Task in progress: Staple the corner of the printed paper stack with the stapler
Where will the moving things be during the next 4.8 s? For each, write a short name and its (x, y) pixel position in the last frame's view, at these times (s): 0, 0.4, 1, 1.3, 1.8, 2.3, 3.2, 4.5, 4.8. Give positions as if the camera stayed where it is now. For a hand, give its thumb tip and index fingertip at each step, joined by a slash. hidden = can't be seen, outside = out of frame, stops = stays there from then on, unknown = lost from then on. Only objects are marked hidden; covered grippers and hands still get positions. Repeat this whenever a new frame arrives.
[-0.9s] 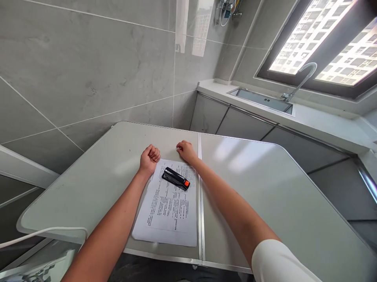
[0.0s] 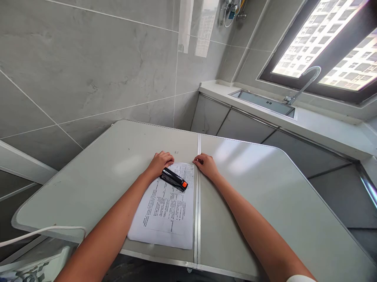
black stapler with orange button: (174, 179) (174, 179) (174, 179) (174, 179) (174, 179) (174, 179) (200, 182) (199, 174) (198, 174)
printed paper stack: (166, 204) (165, 204) (165, 205) (165, 204) (165, 204) (167, 200) (197, 205) stops
left hand: (172, 162)/(172, 165) (172, 161)/(172, 163) (172, 161)/(172, 163) (171, 161)/(171, 163) (170, 159)/(170, 162) (168, 156)/(170, 150) (179, 168)/(182, 170) (187, 179)/(184, 175) (187, 179)/(183, 174)
right hand: (195, 161)/(194, 163) (198, 166)/(195, 164) (195, 165)/(192, 164) (195, 163)/(194, 163) (191, 181)/(193, 165) (195, 185)/(187, 181) (218, 179)/(215, 181) (215, 173)/(213, 181) (201, 178)/(201, 170)

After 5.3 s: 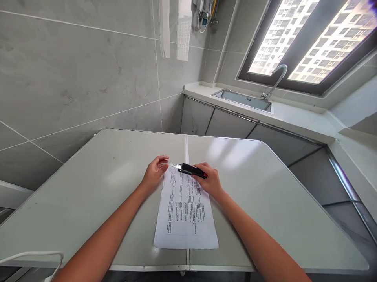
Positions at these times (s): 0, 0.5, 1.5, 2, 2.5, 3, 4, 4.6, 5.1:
black stapler with orange button: (192, 171) (184, 171) (186, 171) stops
small strip of staples: (164, 155) (164, 155) (164, 155) (164, 155) (164, 155) (164, 155) hidden hidden (168, 165)
left hand: (169, 164)/(170, 159) (167, 164)/(173, 161) (177, 180)/(180, 175) (179, 182)/(182, 182) (180, 182)/(182, 178) (160, 164)/(163, 161) (161, 164)/(165, 162) (164, 164)/(167, 164) (169, 165)/(172, 162)
right hand: (193, 174)/(192, 168) (189, 180)/(180, 180) (185, 187)/(178, 184) (189, 185)/(182, 184) (197, 174)/(193, 174) (214, 163)/(214, 164) (215, 162)/(212, 159) (194, 173)/(191, 170) (189, 176)/(187, 170)

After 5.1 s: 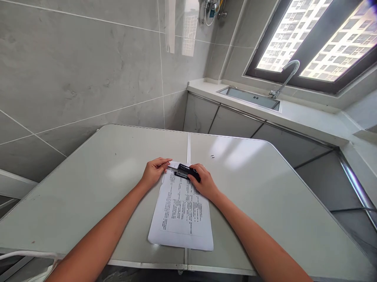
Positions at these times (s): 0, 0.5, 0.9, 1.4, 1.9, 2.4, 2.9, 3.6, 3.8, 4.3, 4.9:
black stapler with orange button: (187, 172) (186, 171) (187, 172) (187, 172) (187, 172) (189, 175) (186, 181) (221, 190) (217, 188) (215, 197) (214, 189)
printed paper stack: (182, 206) (182, 206) (182, 206) (182, 206) (182, 206) (182, 206) (182, 206) (185, 200) (178, 194) (177, 191) (181, 202)
left hand: (169, 163)/(173, 160) (172, 170)/(174, 167) (172, 169)/(173, 166) (172, 171)/(174, 168) (170, 172)/(170, 172) (170, 180)/(171, 180) (178, 183)/(174, 178) (186, 188)/(190, 178) (189, 196)/(198, 190) (191, 194)/(194, 179) (191, 206)/(203, 193)
right hand: (190, 175)/(188, 169) (190, 175)/(188, 169) (190, 175)/(188, 170) (191, 174)/(188, 170) (192, 173)/(188, 171) (195, 175)/(190, 171) (190, 182)/(185, 177) (229, 192)/(223, 186) (225, 190)/(220, 183) (222, 200)/(215, 192) (220, 193)/(210, 184)

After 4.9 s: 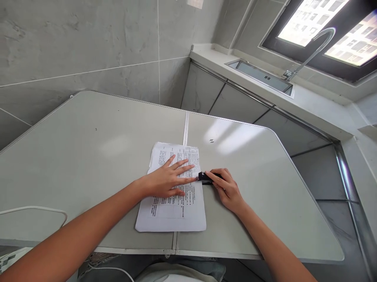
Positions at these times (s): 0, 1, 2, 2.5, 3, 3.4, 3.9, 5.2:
black stapler with orange button: (211, 178) (205, 176) (204, 176) (215, 169) (204, 164) (169, 168) (217, 177) (217, 181)
printed paper stack: (173, 188) (172, 190) (172, 191) (173, 192) (170, 191) (172, 195) (223, 202) (220, 203)
left hand: (183, 193)/(197, 180) (183, 199)/(197, 186) (183, 200)/(197, 187) (182, 200)/(196, 178) (153, 129)/(154, 138) (101, 119)/(104, 137) (108, 120)/(110, 137) (108, 120)/(109, 137)
right hand: (216, 181)/(206, 172) (214, 182)/(199, 172) (213, 186)/(194, 173) (221, 172)/(216, 164) (209, 171)/(208, 161) (174, 176)/(170, 168) (218, 182)/(218, 172) (244, 168)/(236, 169)

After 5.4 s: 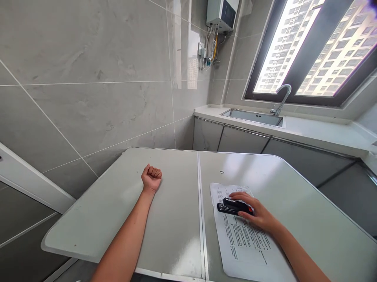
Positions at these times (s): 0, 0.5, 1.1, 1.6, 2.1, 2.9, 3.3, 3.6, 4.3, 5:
black stapler with orange button: (235, 207) (220, 213) (181, 203) (170, 196) stops
printed paper stack: (243, 230) (230, 242) (186, 228) (172, 220) (173, 219) (173, 219) (173, 219) (173, 219) (172, 218) (200, 215)
small strip of staples: (222, 172) (222, 172) (222, 172) (222, 172) (222, 172) (176, 164) stops
left hand: (150, 164)/(149, 176) (151, 164)/(149, 175) (149, 164)/(147, 175) (142, 165)/(141, 176) (145, 165)/(144, 176) (151, 162)/(152, 170) (173, 177)/(175, 178) (174, 179)/(174, 181) (168, 170)/(169, 171) (176, 180)/(183, 182)
right hand: (240, 211)/(232, 198) (221, 219)/(216, 206) (181, 211)/(178, 202) (171, 197)/(170, 186) (221, 173)/(216, 174) (178, 166)/(175, 164) (215, 181)/(211, 181) (202, 184)/(199, 182) (189, 195)/(186, 189) (214, 192)/(210, 194)

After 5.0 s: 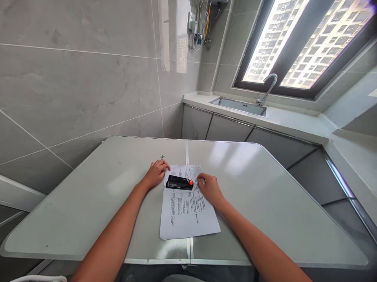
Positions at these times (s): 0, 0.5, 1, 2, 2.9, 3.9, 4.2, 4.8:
black stapler with orange button: (180, 183) (184, 181) (187, 177) (188, 177) (189, 172) (191, 177) (187, 176) (187, 176)
left hand: (163, 170)/(170, 171) (178, 189)/(178, 179) (180, 184)/(177, 179) (180, 185)/(174, 181) (172, 165)/(179, 165) (163, 160)/(166, 155) (173, 167)/(176, 158) (172, 166)/(173, 163)
right hand: (200, 180)/(197, 181) (190, 186)/(188, 175) (193, 181)/(190, 173) (198, 173)/(196, 175) (192, 182)/(184, 182) (193, 179)/(193, 173) (180, 172)/(175, 165) (188, 167)/(181, 165)

